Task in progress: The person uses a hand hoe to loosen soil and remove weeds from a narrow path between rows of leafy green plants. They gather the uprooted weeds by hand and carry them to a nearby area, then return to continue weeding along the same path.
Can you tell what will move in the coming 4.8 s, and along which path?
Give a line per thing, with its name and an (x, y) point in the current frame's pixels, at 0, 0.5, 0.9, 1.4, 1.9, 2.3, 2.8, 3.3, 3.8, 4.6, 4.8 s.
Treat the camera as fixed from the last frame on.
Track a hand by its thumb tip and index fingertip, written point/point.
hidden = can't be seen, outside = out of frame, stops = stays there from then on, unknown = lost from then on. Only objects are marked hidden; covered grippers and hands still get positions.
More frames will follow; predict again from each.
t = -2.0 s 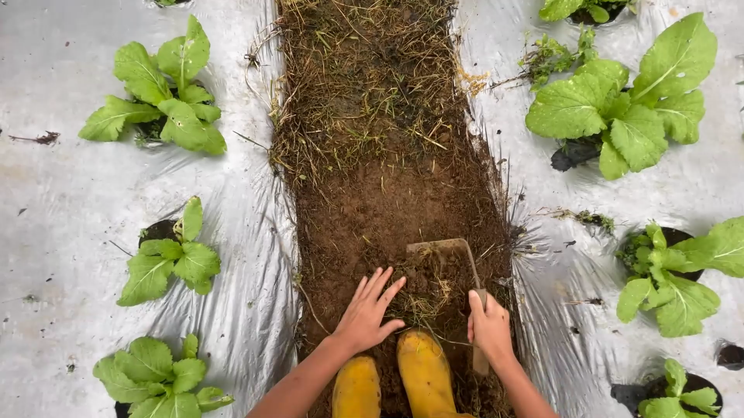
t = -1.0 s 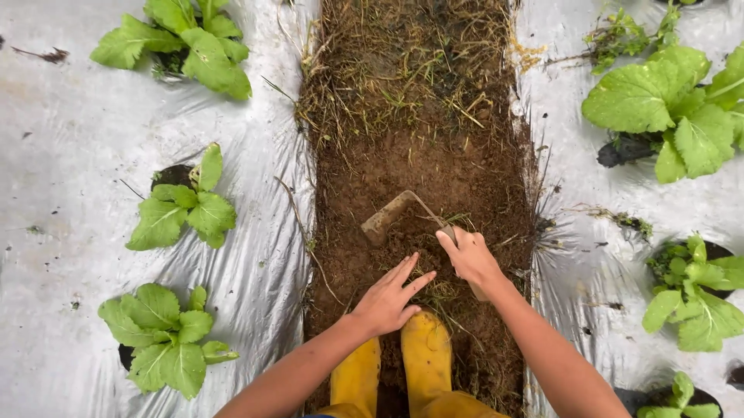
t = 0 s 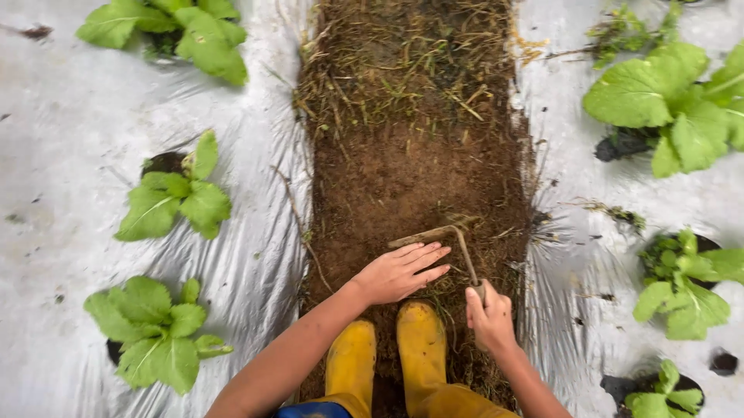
hand hoe with wooden handle: (467, 260) (444, 206) (399, 184) (408, 177) (401, 167) (407, 167) (465, 215) (463, 248) (496, 303) (500, 270) (481, 206)
clump of uprooted weeds and soil: (448, 276) (446, 281) (446, 281) (446, 281) (446, 281) (446, 281) (446, 281) (441, 267) (462, 298) (452, 335) (452, 335)
left hand: (427, 283)/(449, 265) (428, 294)/(445, 278) (392, 299)/(413, 286) (395, 297)/(415, 285) (395, 297)/(415, 287) (397, 294)/(415, 286) (415, 304)/(413, 265) (409, 308)/(420, 305) (422, 295)/(419, 283) (364, 267)/(362, 253) (350, 266)/(350, 250)
right hand: (472, 288)/(468, 306) (447, 229)/(447, 266) (407, 202)/(408, 229) (411, 196)/(410, 225) (404, 190)/(402, 211) (411, 184)/(410, 218) (471, 236)/(467, 262) (471, 266)/(477, 286) (493, 320)/(476, 350) (501, 292)/(480, 330) (483, 223)/(472, 241)

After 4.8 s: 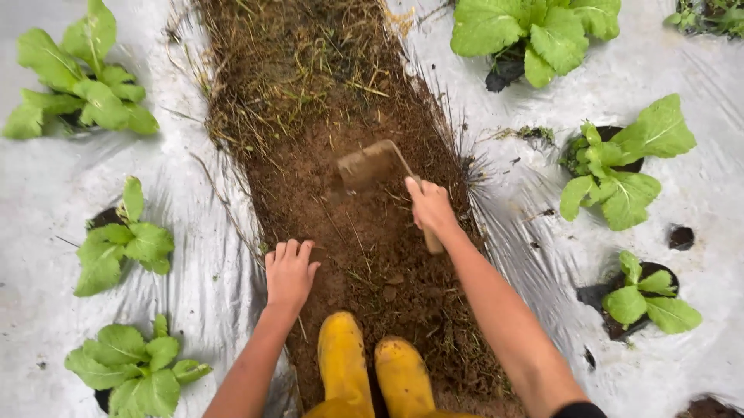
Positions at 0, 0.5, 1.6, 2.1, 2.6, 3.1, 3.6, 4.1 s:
hand hoe with wooden handle: (406, 168) (463, 270) (462, 252) (447, 276) (514, 237) (495, 236) (494, 252) (494, 254)
clump of uprooted weeds and soil: (416, 296) (438, 296) (438, 298) (434, 311) (456, 329) stops
left hand: (316, 266)/(309, 250) (407, 284)/(415, 277) (425, 297)/(439, 275) (437, 317)/(448, 287) (449, 304)/(446, 283) (450, 306)/(448, 286) (447, 306)/(446, 288) (444, 304)/(445, 289)
right hand: (412, 182)/(412, 204) (466, 291)/(461, 302) (463, 269)/(458, 300) (450, 306)/(453, 327) (508, 264)/(505, 281) (489, 262)/(499, 279) (487, 284)/(495, 300) (494, 281)/(498, 300)

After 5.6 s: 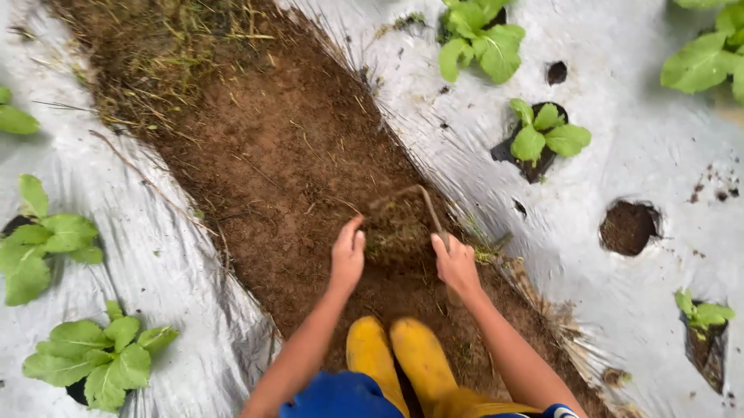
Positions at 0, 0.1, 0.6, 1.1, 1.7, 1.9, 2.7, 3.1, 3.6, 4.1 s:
hand hoe with wooden handle: (434, 217) (445, 223) (370, 162) (361, 194) (415, 235) (387, 224) (406, 231) (461, 243) (417, 200) (342, 207)
clump of uprooted weeds and soil: (398, 230) (407, 240) (391, 252) (391, 252) (406, 257) (396, 267) (407, 262) (446, 260) (422, 248) (422, 248)
left hand: (361, 232)/(361, 216) (370, 236)/(371, 221) (394, 269)/(390, 244) (367, 268)/(366, 244) (401, 267)/(400, 232) (394, 282)/(394, 256) (397, 285)/(402, 263) (429, 275)/(442, 251) (367, 283)/(367, 284) (361, 278)/(360, 275)
right hand: (436, 236)/(436, 246) (446, 251)/(441, 266) (382, 174)/(382, 198) (370, 206)/(382, 224) (425, 255)/(431, 289) (397, 242)/(406, 279) (415, 252)/(431, 265) (462, 270)/(456, 300) (419, 218)/(407, 238) (337, 236)/(345, 245)

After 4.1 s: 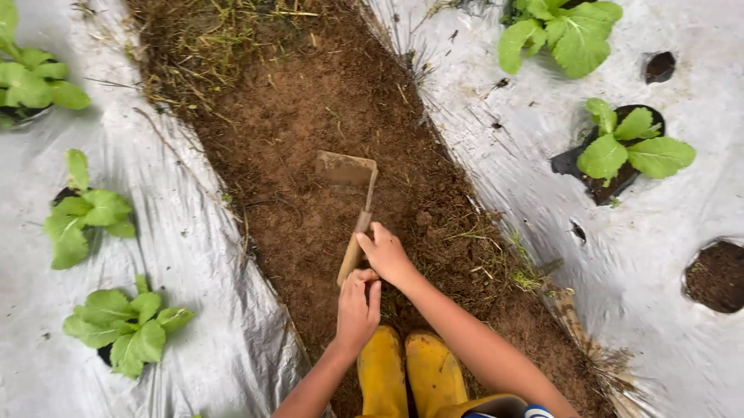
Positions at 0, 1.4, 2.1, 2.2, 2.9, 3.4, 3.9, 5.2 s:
clump of uprooted weeds and soil: (448, 258) (446, 268) (440, 270) (443, 270) (444, 262) (435, 258) (422, 268) (428, 283)
left hand: (377, 283)/(377, 278) (424, 286)/(399, 244) (415, 265)/(396, 231) (419, 269)/(402, 231) (426, 267)/(414, 224) (407, 259)/(403, 224) (393, 256)/(384, 235) (349, 255)/(356, 227)
right hand: (358, 234)/(366, 243) (477, 282)/(487, 257) (453, 250)/(443, 232) (469, 253)/(460, 230) (460, 262)/(456, 228) (449, 255)/(440, 227) (443, 253)/(438, 232) (482, 238)/(469, 202)

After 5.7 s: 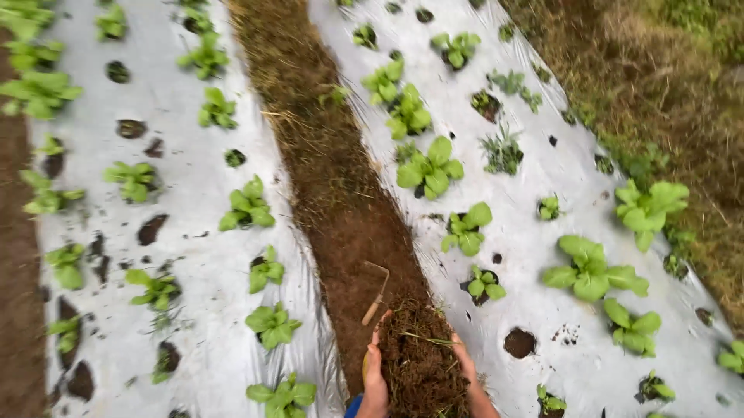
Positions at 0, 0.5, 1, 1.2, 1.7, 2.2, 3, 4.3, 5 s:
clump of uprooted weeds and soil: (418, 358) (429, 297) (374, 145) (309, 77) outside outside outside outside outside
left hand: (365, 348)/(373, 328) (362, 279)/(367, 268) (303, 99)/(310, 119) (247, 45)/(259, 71) outside outside outside outside outside
right hand: (498, 282)/(485, 258) (488, 259)/(467, 230) (440, 136)/(421, 119) (387, 78)/(375, 65) outside outside outside outside outside

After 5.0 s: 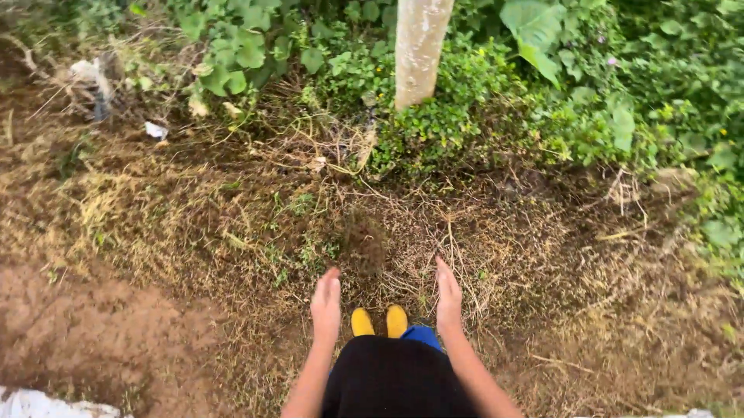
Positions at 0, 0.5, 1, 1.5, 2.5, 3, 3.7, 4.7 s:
left hand: (339, 278)/(339, 269) (457, 299)/(462, 298) outside outside outside outside outside unknown
right hand: (442, 272)/(437, 257) (520, 345)/(516, 326) outside outside outside outside outside unknown

